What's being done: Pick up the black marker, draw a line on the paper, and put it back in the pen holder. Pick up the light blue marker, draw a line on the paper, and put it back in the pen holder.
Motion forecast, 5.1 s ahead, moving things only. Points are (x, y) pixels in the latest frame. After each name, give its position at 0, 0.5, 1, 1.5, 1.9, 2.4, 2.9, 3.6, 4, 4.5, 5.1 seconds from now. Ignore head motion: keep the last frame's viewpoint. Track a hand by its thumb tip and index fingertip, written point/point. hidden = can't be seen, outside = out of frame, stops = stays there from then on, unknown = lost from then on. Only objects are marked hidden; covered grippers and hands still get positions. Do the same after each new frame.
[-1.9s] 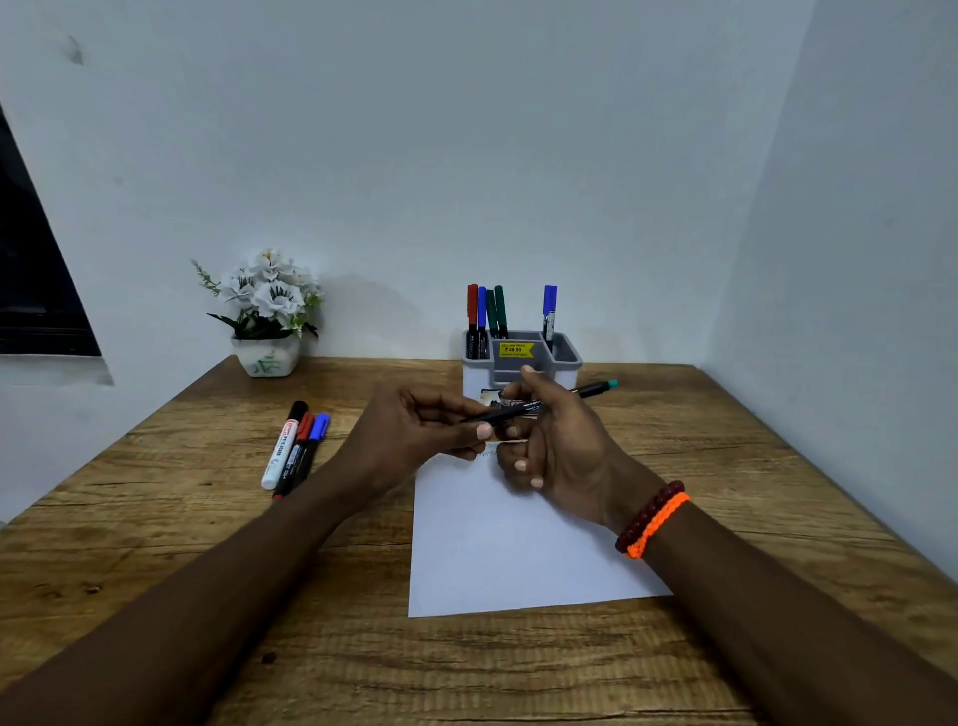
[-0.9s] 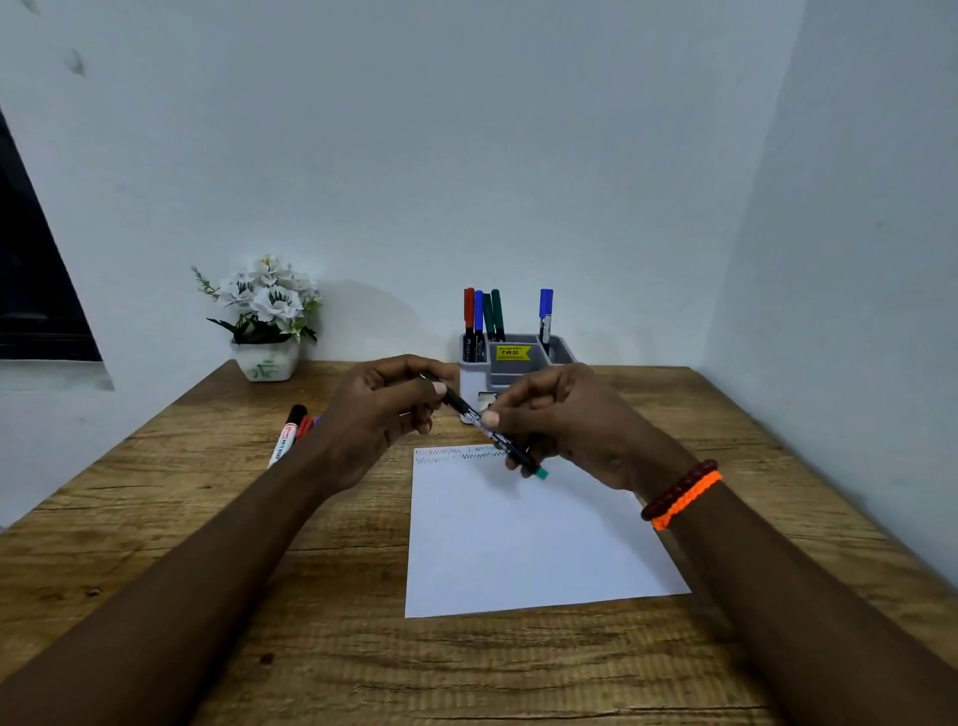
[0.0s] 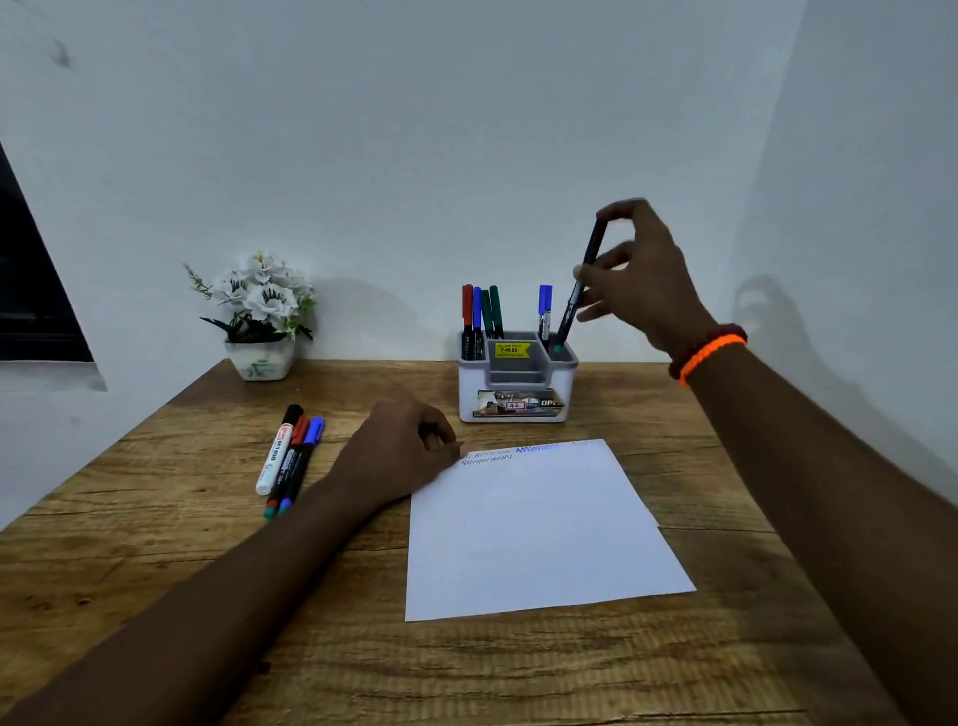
black marker with teal end: (579, 284) (554, 323) stops
light blue marker with black barrel: (301, 463) (301, 463) (301, 463) (301, 463) (301, 463) (261, 515) (355, 467) (491, 424) (498, 424) (579, 431) (591, 429)
light blue marker cap: (314, 431) (314, 431) (314, 431) hidden hidden hidden (384, 408) (468, 396) (470, 395) (423, 414) (460, 457)
left hand: (464, 446)/(453, 442) (466, 448)/(455, 443) (466, 448)/(458, 443) (403, 421)/(396, 414) (324, 421)/(305, 395) (323, 423)/(305, 401) (388, 391)/(386, 407) (465, 394)/(469, 397) (466, 384)/(476, 393) (423, 377)/(447, 390) (513, 480)/(497, 447)
right hand: (588, 279)/(601, 228) (560, 316)/(556, 283) (527, 358)/(533, 360) (483, 474)/(483, 469) (481, 476)/(482, 470) (481, 474)/(480, 469) (479, 472)/(482, 464) (490, 405)/(482, 410) (487, 395)/(477, 418) (548, 400)/(545, 394) (551, 421)/(541, 427)

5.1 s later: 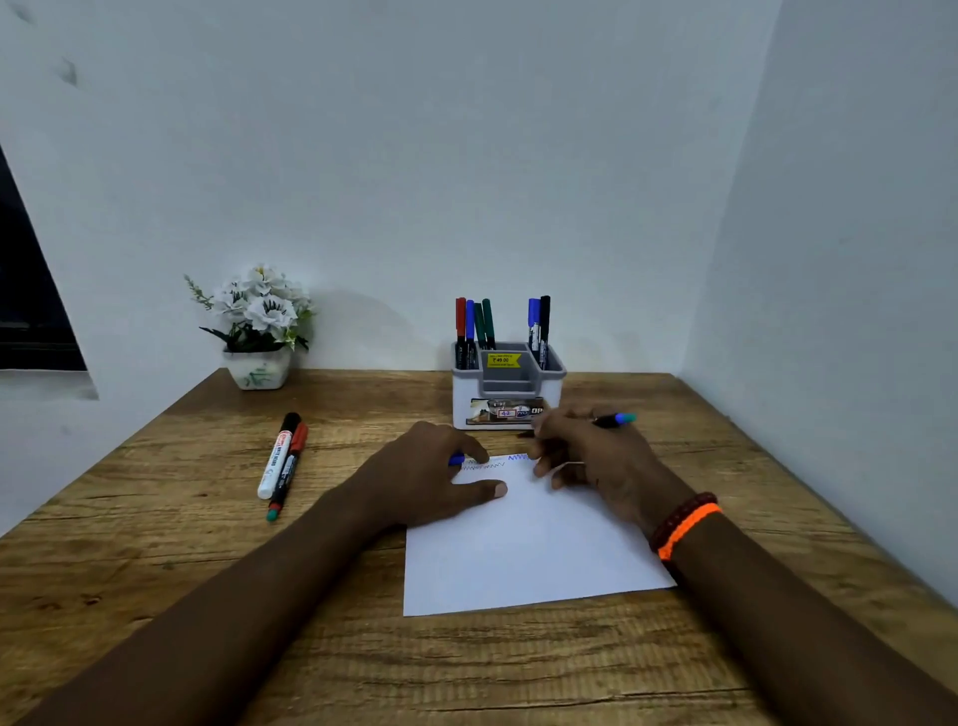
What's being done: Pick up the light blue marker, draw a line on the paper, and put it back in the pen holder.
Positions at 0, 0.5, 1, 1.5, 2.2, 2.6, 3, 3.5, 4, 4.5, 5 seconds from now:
light blue marker with black barrel: (579, 430) (562, 420) (560, 421) (561, 421) (564, 420) (566, 419) (570, 417) (578, 423) stops
right hand: (541, 427)/(531, 433) (529, 437)/(533, 451) (528, 440)/(532, 455) (526, 440)/(533, 453) (529, 437)/(535, 456) (530, 437)/(540, 456) (533, 435)/(542, 454) (534, 442)/(544, 452) (529, 444)/(546, 442) (531, 439)/(549, 446) (532, 438)/(554, 444)

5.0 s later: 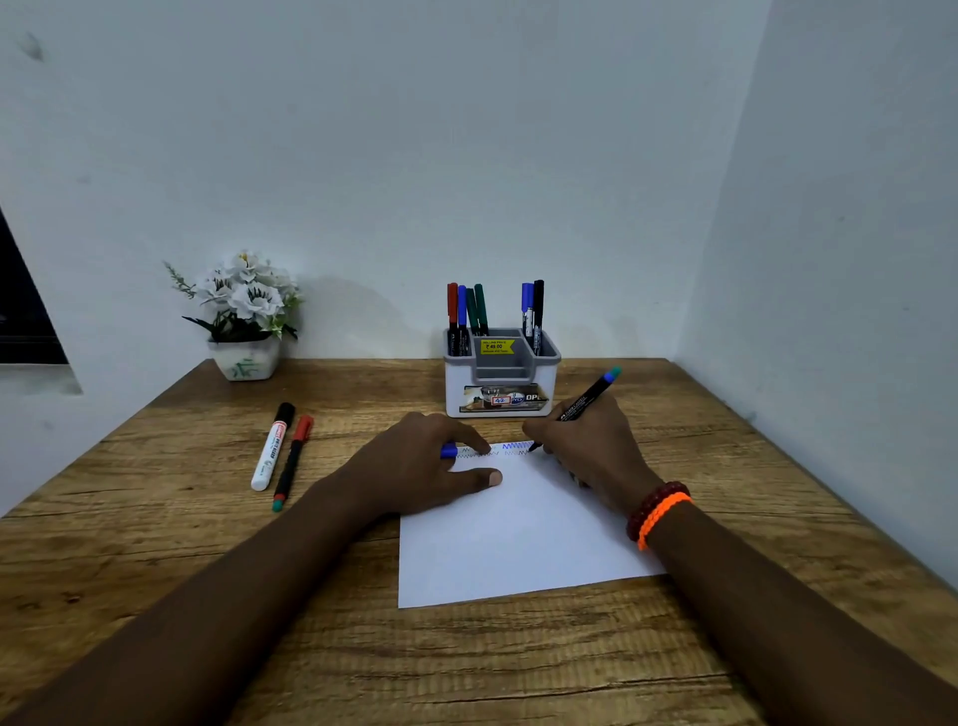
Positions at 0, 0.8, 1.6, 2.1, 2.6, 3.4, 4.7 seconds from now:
light blue marker with black barrel: (576, 407) (581, 406) (586, 406) (589, 406) (594, 406) (605, 390) (546, 402)
light blue marker cap: (449, 451) (450, 450) (449, 450) (450, 451) (449, 450) (445, 410) (492, 413)
left hand: (501, 467)/(494, 439) (501, 468)/(493, 440) (500, 468)/(493, 440) (502, 468)/(494, 439) (502, 466)/(494, 439) (453, 411)/(483, 394) (487, 429)/(483, 403)
right hand: (527, 425)/(549, 430) (538, 424)/(558, 434) (543, 419)/(564, 434) (544, 417)/(567, 430) (548, 417)/(573, 434) (557, 395)/(554, 402) (514, 407)/(518, 414)

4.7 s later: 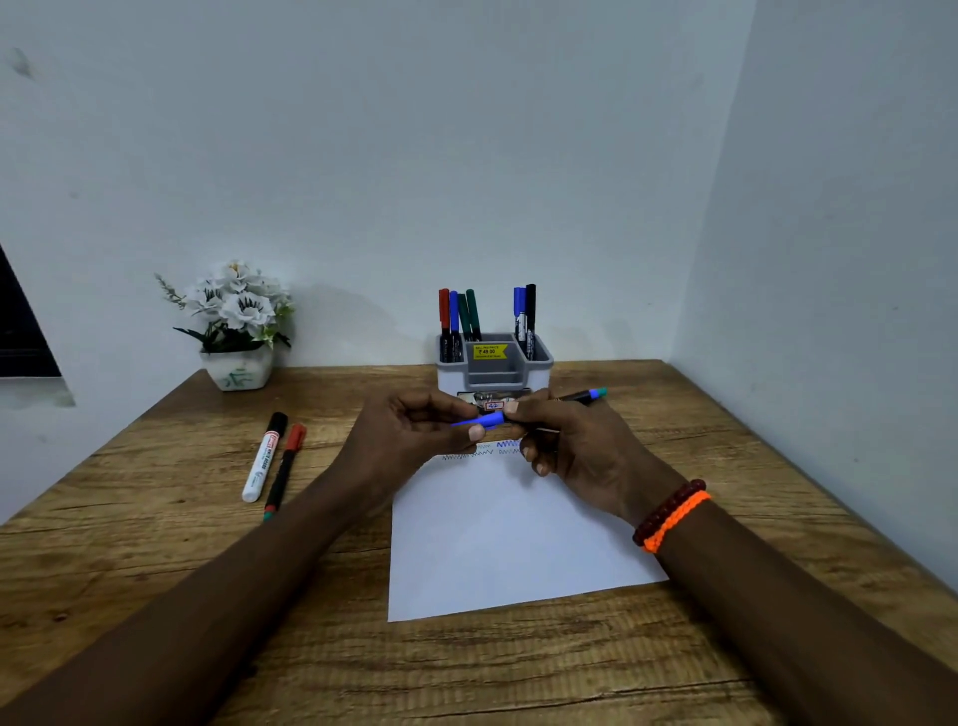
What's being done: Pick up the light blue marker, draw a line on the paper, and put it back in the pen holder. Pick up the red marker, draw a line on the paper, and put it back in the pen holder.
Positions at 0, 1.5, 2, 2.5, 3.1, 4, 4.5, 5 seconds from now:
light blue marker with black barrel: (536, 409) (487, 463) (484, 322) (452, 323) (444, 322) stops
red marker with black barrel: (284, 472) (284, 472) (284, 472) (284, 472) (284, 472) (346, 447) (384, 432) (475, 430)
light blue marker cap: (482, 421) (473, 408) (491, 274) (452, 295) (443, 301) stops
red marker cap: (295, 437) (295, 437) (295, 437) (295, 437) (295, 437) (353, 401) (389, 379) (449, 411)
left hand: (478, 436)/(474, 410) (447, 387)/(457, 391) (461, 436)/(460, 438) (461, 439)/(461, 442) (458, 437)/(460, 439) (307, 423)/(297, 411) (391, 368)/(393, 384) (440, 401)/(441, 415)
right hand: (505, 413)/(509, 421) (491, 465)/(477, 398) (490, 291)/(486, 259) (453, 297)/(446, 282) (466, 398)/(461, 403) (481, 478)/(473, 485) (472, 437)/(469, 451) (456, 422)/(450, 414)

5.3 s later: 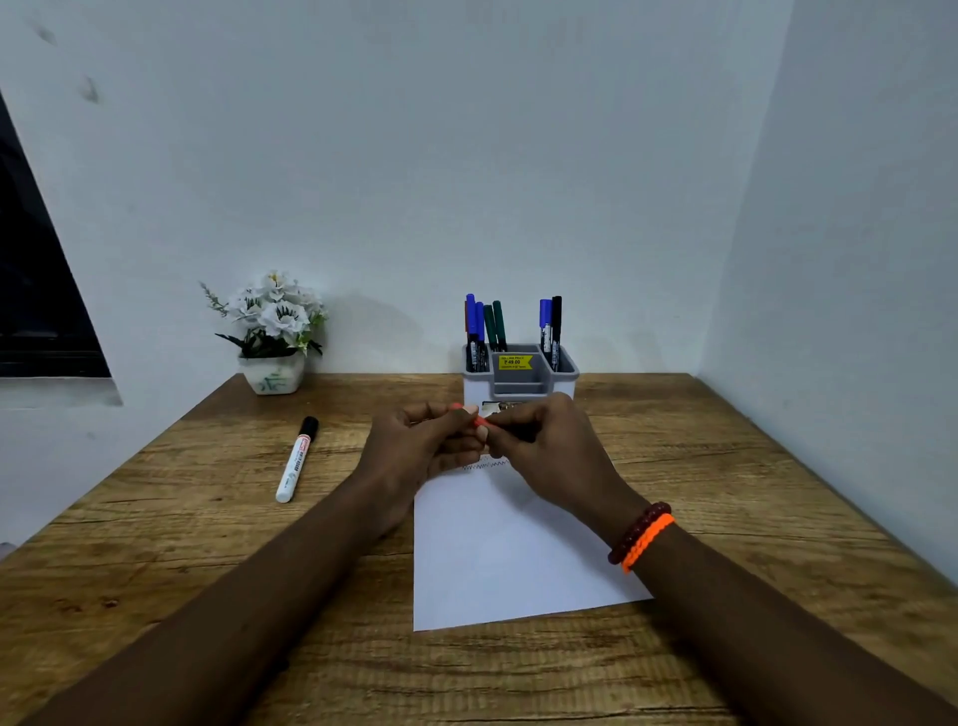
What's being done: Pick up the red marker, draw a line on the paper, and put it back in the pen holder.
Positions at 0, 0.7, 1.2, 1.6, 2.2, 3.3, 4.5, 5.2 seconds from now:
red marker with black barrel: (506, 439) (563, 426) (638, 404) (625, 431) (617, 429) (625, 429) stops
red marker cap: (474, 419) (423, 412) hidden hidden hidden hidden hidden hidden
left hand: (471, 409)/(473, 420) (416, 389)/(432, 398) (507, 467)/(505, 455) (522, 482)/(512, 459) stops
right hand: (486, 424)/(479, 423) (525, 413)/(531, 403) (589, 404)/(593, 424) (587, 446)/(588, 454) (578, 446)/(588, 452) (581, 440)/(589, 451) (580, 438)/(599, 448) (579, 435)/(603, 441)

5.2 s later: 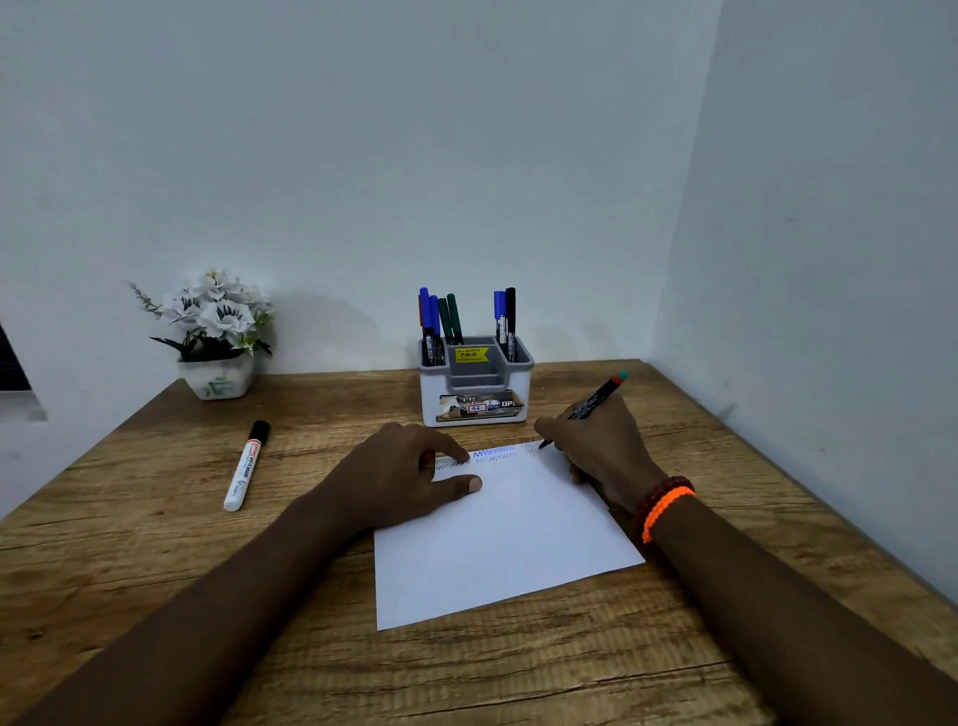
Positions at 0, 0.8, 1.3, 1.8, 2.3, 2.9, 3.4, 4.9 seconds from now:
red marker with black barrel: (584, 410) (590, 403) (585, 407) (589, 404) (589, 402) (593, 408) (597, 406) (514, 408)
left hand: (480, 474)/(472, 450) (480, 474)/(472, 450) (480, 474)/(472, 450) (481, 475)/(471, 450) (481, 474)/(471, 450) (480, 473)/(472, 449) (482, 474)/(472, 450) (412, 372)/(421, 381)
right hand: (537, 424)/(561, 428) (553, 420)/(559, 433) (549, 422)/(558, 438) (550, 421)/(562, 434) (553, 421)/(566, 438) (555, 421)/(566, 436) (559, 418)/(569, 434) (504, 411)/(493, 408)

